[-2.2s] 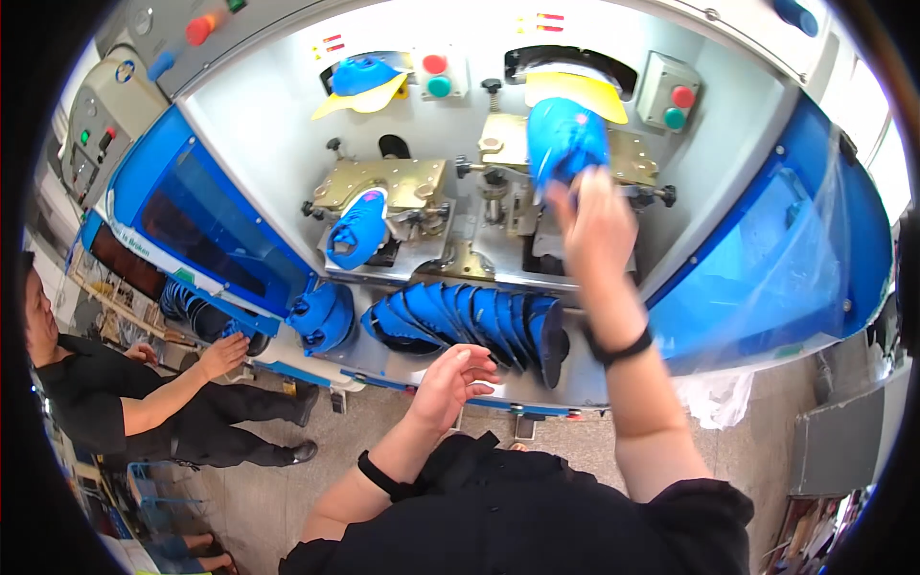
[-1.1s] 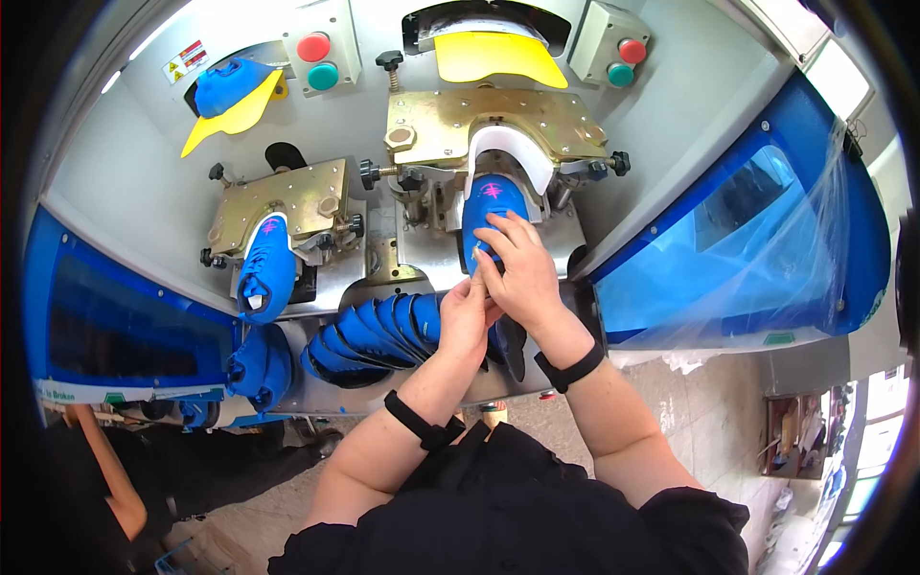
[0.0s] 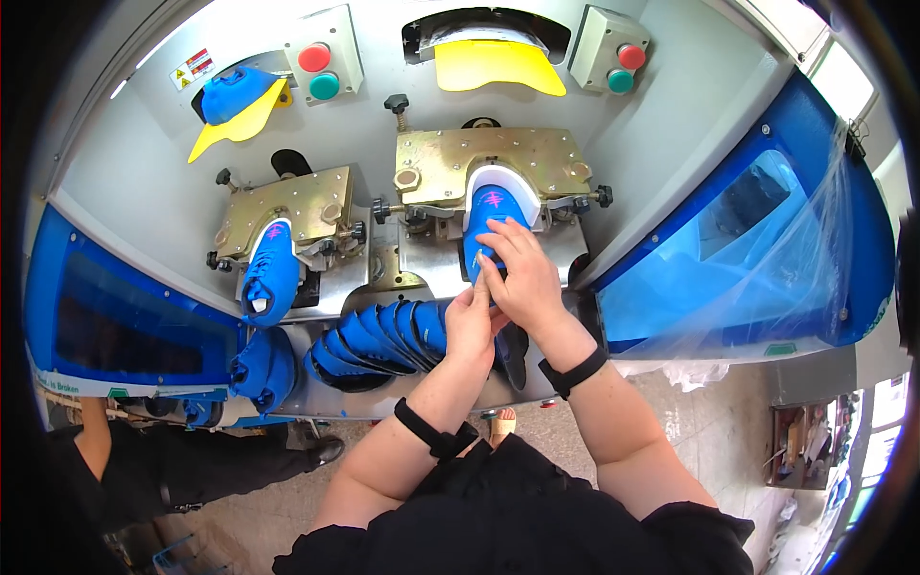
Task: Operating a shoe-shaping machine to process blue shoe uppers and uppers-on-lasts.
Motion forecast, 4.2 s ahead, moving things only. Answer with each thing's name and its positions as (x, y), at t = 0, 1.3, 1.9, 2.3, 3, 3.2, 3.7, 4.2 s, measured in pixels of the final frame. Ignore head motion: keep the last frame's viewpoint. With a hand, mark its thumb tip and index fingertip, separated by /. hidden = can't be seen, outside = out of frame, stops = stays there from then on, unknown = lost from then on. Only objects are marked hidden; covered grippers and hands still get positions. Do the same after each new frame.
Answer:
blue shoe upper: (510, 352) (510, 352) (544, 373) (463, 362) (508, 64) (505, 34) stops
left hand: (482, 268)/(497, 275) (436, 292)/(449, 293) (519, 437)/(511, 396) (465, 417)/(458, 374) (273, 392)/(294, 362) (268, 377)/(297, 350) (256, 361)/(271, 345) (263, 286)/(280, 290)
right hand: (487, 258)/(486, 239) (538, 301)/(533, 294) (554, 390)/(548, 383) (531, 459)/(533, 447) (531, 81)/(546, 71) (519, 29)/(538, 20) (608, 121)/(601, 102) (300, 344)/(280, 318)

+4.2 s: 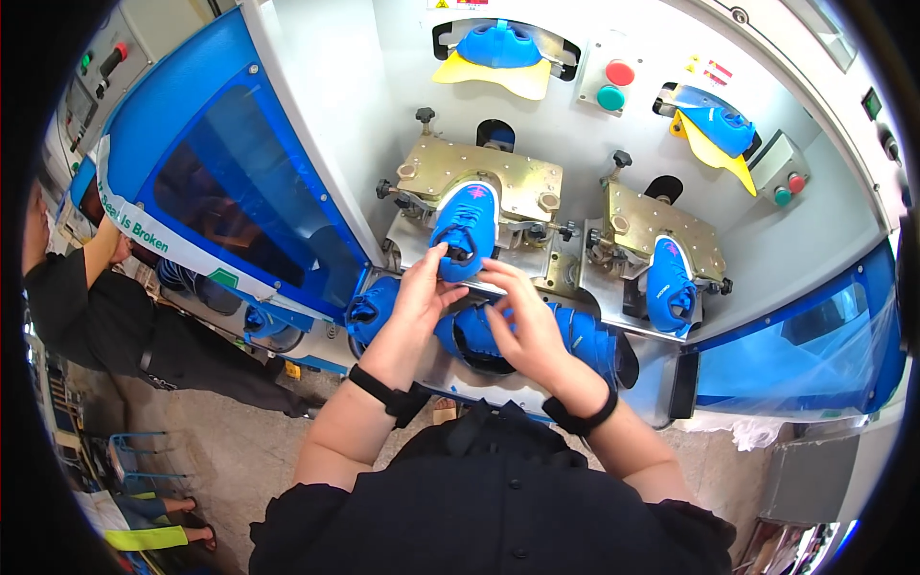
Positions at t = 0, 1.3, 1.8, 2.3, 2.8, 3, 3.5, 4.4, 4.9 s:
blue shoe upper: (464, 230) (465, 226) (453, 257) (358, 296) (366, 311) (361, 306) stops
blue shoe upper: (497, 46) (497, 46) (497, 46) (497, 46) (497, 46) (497, 46) (497, 46) (497, 46) (477, 65)
left hand: (440, 241)/(449, 251) (449, 247)/(457, 260) (438, 297)/(439, 292) (326, 353)/(337, 345) (369, 340)/(345, 322) (364, 341)/(350, 330) (392, 311)/(384, 304) (425, 292)/(422, 293) (449, 274)/(456, 271)
right hand: (494, 312)/(488, 280) (449, 282)/(463, 270) (450, 342)/(447, 322) (374, 350)/(366, 332) (412, 353)/(418, 335) (397, 348)/(403, 322) (573, 209)/(557, 221) (630, 80)/(626, 82) (472, 71)/(493, 61)

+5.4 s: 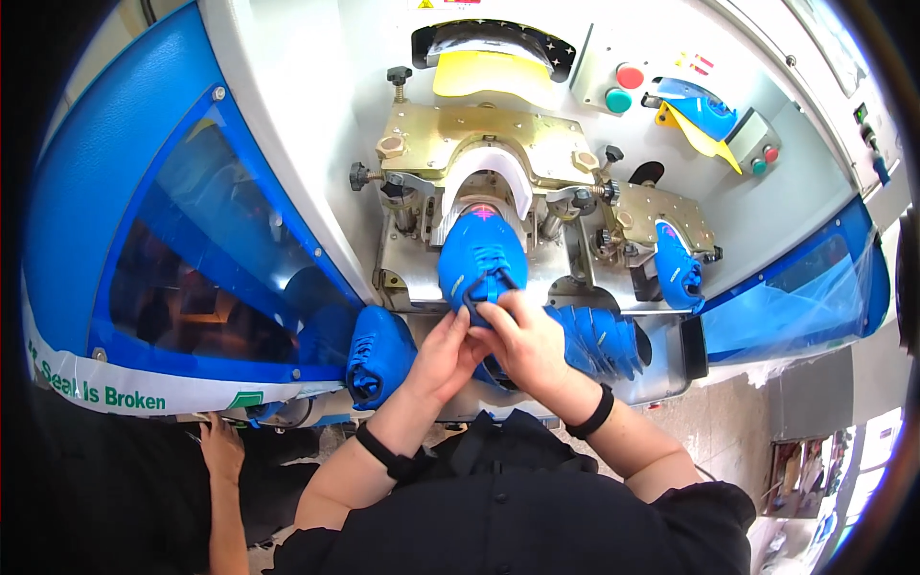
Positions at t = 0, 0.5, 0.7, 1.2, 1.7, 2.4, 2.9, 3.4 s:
blue shoe upper: (482, 262) (477, 242) (476, 240) (476, 239) (476, 244) (484, 251) stops
blue shoe upper: (628, 345) (628, 345) (628, 345) (628, 345) (628, 345) (628, 345) (616, 344) (672, 339)
left hand: (459, 309)/(480, 299) (450, 289)/(468, 285) (449, 287)/(468, 284) (446, 287)/(466, 287) (438, 292)/(460, 293) (439, 291)/(463, 293) (574, 358)/(572, 372) (619, 398)/(625, 380)
right hand: (478, 335)/(484, 309) (451, 283)/(455, 261) stops

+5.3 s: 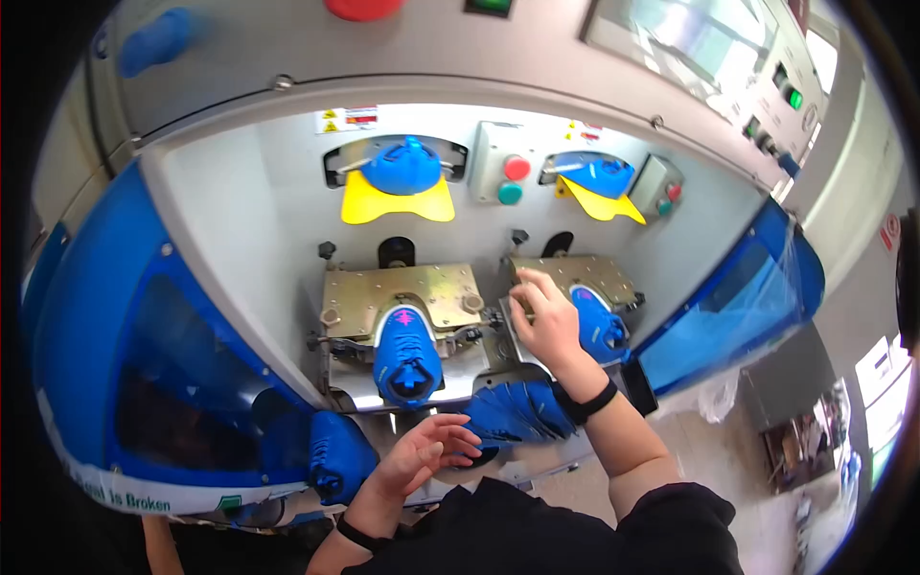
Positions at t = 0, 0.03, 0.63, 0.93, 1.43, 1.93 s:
blue shoe upper: (599, 323) (599, 323) (594, 325) (587, 322) (608, 354) (583, 417)
left hand: (439, 443)/(463, 418) (441, 441)/(465, 418) (524, 410)/(537, 403) (563, 367)/(564, 365) (613, 393)/(592, 370) (563, 443)/(539, 401)
right hand: (518, 303)/(522, 292) (527, 309)/(530, 301) (605, 356)/(617, 344) (594, 355)/(605, 347) (616, 425)/(623, 409) (641, 409)/(633, 406)

